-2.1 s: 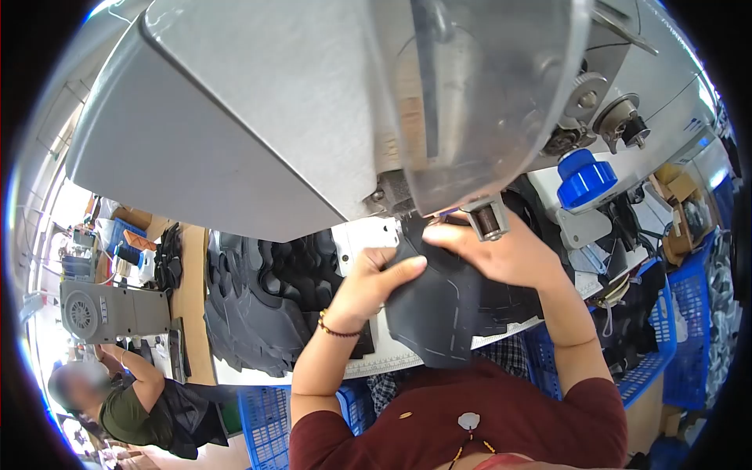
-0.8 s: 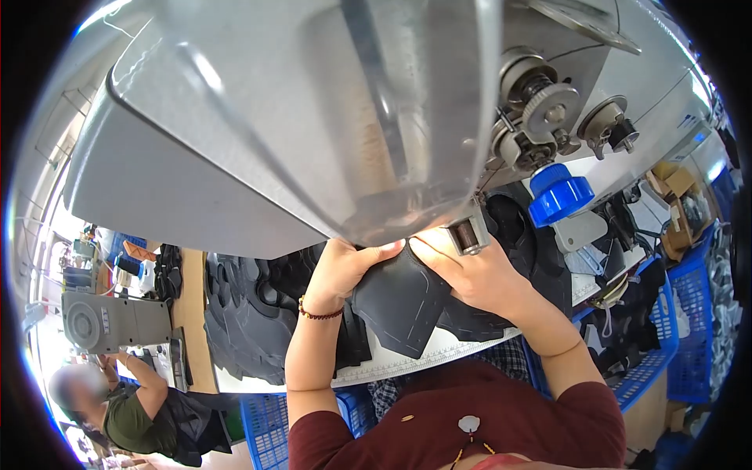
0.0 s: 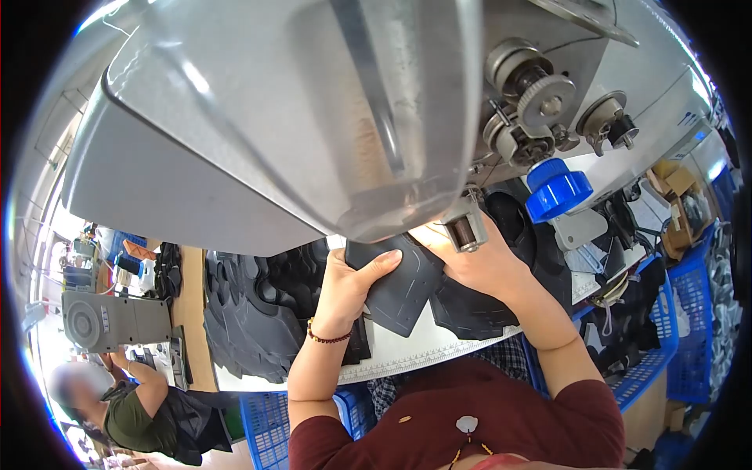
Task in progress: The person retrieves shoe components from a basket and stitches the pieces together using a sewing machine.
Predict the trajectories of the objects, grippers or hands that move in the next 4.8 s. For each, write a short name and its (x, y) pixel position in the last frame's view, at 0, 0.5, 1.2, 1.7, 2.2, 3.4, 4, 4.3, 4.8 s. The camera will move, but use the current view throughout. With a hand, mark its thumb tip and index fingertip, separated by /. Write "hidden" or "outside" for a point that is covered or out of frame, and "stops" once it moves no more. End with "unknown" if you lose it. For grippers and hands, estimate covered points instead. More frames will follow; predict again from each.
black shoe upper piece: (401, 282) (389, 282) (372, 271) (364, 262) (372, 267) (387, 247) (374, 269) (367, 279) (356, 297)
left hand: (397, 257)/(393, 241) (388, 248)/(384, 230) (381, 236)/(381, 209) (348, 219)/(342, 188) (363, 240)/(361, 223) (361, 218)/(352, 204) (351, 202)/(352, 199) (311, 188)/(316, 176) (367, 324)/(324, 296)
right hand: (436, 252)/(436, 242) (433, 255)/(432, 245) (433, 253)/(421, 242) (426, 255)/(433, 256) (418, 250)/(417, 227) (419, 248)/(418, 232) (409, 241)/(414, 224) (415, 243)/(420, 226) (415, 307)/(408, 281)

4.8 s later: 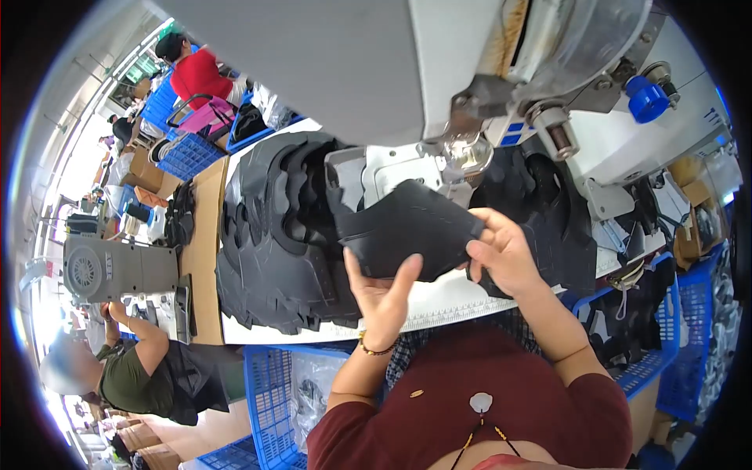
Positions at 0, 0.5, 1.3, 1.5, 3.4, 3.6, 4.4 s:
black shoe upper piece: (405, 229) (458, 260) (423, 256) (415, 255) hidden hidden hidden
black shoe upper piece: hidden hidden hidden hidden hidden (578, 198) (451, 218)
left hand: (415, 259)/(371, 226) (433, 276)/(402, 220) (413, 254)/(389, 220) (408, 257)/(382, 224) unknown
right hand: (468, 244)/(459, 218) (510, 280)/(510, 255) (571, 301)/(574, 289) (567, 298)/(569, 287) unknown

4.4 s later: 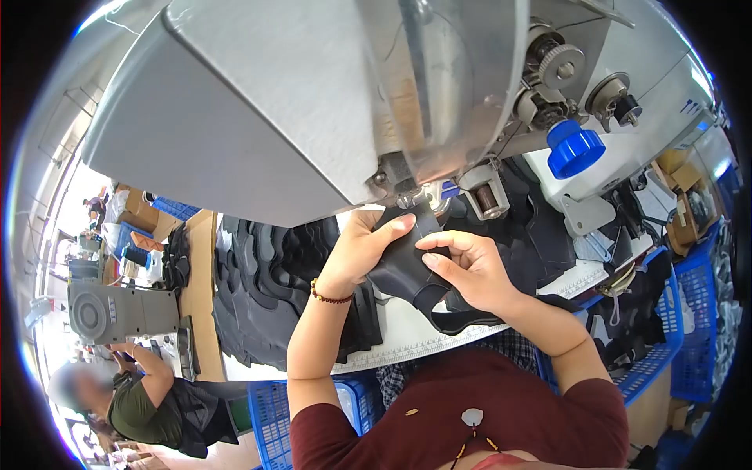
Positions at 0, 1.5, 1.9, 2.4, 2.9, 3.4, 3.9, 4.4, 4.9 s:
black shoe upper piece: (411, 264) (399, 266) (391, 268) (394, 261) (404, 248) (431, 243) (422, 230) (418, 227) (417, 226)
left hand: (408, 218)/(412, 230) (400, 236)/(401, 218) (385, 219)/(388, 210) (369, 205)/(374, 200) (382, 214)/(389, 207) (410, 233)/(414, 238) (410, 228)/(415, 240) (404, 219)/(409, 225) (401, 220)/(405, 243)
right hand: (431, 260)/(417, 249) (422, 281)/(411, 269) (414, 256)/(403, 245) (410, 249)/(405, 234) (430, 251)/(422, 239) (449, 223)/(443, 214) (448, 215)/(443, 201) (443, 214)/(440, 201) (444, 228)/(447, 214)

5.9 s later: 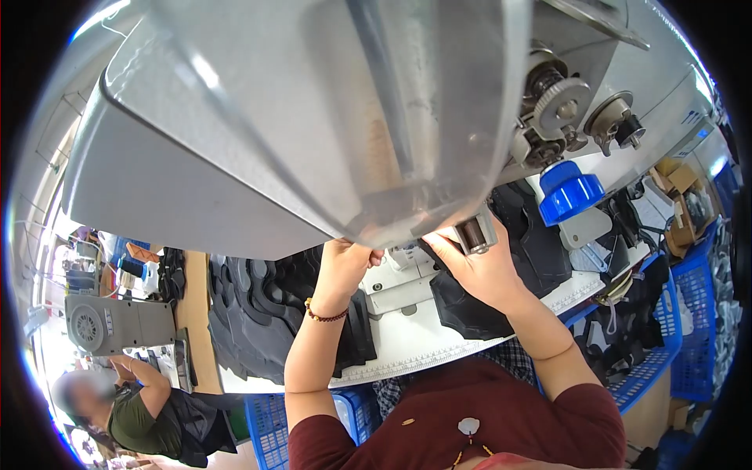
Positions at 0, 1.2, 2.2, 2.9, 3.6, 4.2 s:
black shoe upper piece: (419, 244) (434, 296) (409, 294) (403, 289) (404, 286) (389, 282)
left hand: (375, 226)/(381, 240) (411, 262)/(424, 269) (391, 234)/(398, 240) (394, 256)/(399, 254) (402, 255)/(398, 240) (394, 241)/(388, 221)
right hand: (434, 240)/(434, 226) (462, 245)/(443, 232) (438, 261)/(429, 247) (440, 269)/(431, 255) (445, 261)/(439, 249) (438, 261)/(435, 250)

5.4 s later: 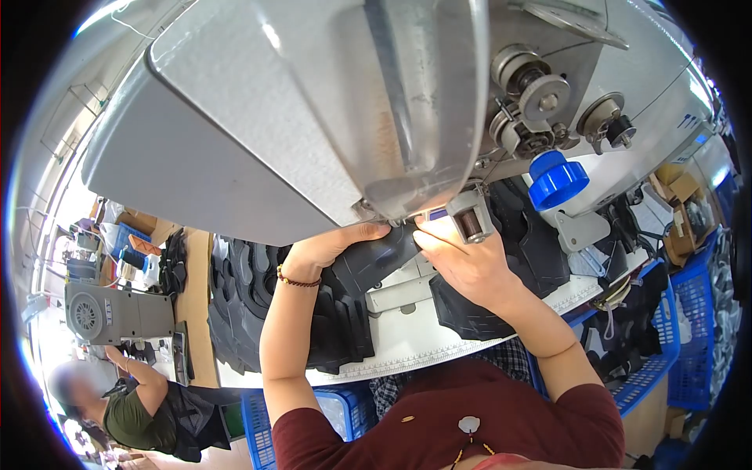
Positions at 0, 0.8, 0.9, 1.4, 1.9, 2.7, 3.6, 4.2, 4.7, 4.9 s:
black shoe upper piece: (374, 261) (385, 260) (388, 261) (401, 253) (399, 237) hidden (256, 310) (234, 337) hidden hidden
black shoe upper piece: hidden hidden hidden hidden hidden hidden hidden hidden (439, 301) (409, 298)
left hand: (388, 232)/(383, 201) (375, 241)/(372, 227) (379, 249)/(376, 237) (387, 238)/(378, 231) (367, 214)/(371, 212) (354, 207)/(352, 189) (234, 272)/(228, 253) (343, 314)/(337, 299) (412, 281)/(423, 252) (404, 254)/(415, 260)
right hand: (434, 253)/(433, 243) (427, 251)/(434, 232) (425, 261)/(430, 244) (437, 266)/(434, 253) (423, 244)/(425, 225) (433, 242)/(431, 219) (420, 170)/(438, 135) (482, 158)/(488, 144) (483, 273)/(478, 239) (444, 299)/(430, 283)

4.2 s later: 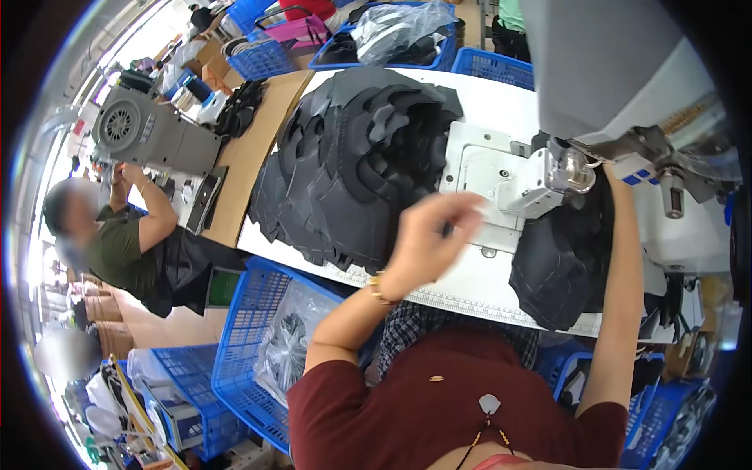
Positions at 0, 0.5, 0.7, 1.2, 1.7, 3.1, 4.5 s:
black shoe upper piece: hidden (565, 257) (543, 238) (534, 225) (535, 223) (544, 224) (541, 233)
left hand: (474, 220)/(477, 202) (573, 222)/(577, 205) (562, 196)/(559, 209) (558, 178)/(552, 187) (564, 177)/(559, 176) (564, 178)/(558, 182) (565, 183)/(566, 184)
right hand: (611, 165)/(619, 158) (603, 254)/(611, 224) (569, 257)/(564, 236) (561, 244)/(553, 222) (561, 242)/(553, 223) unknown

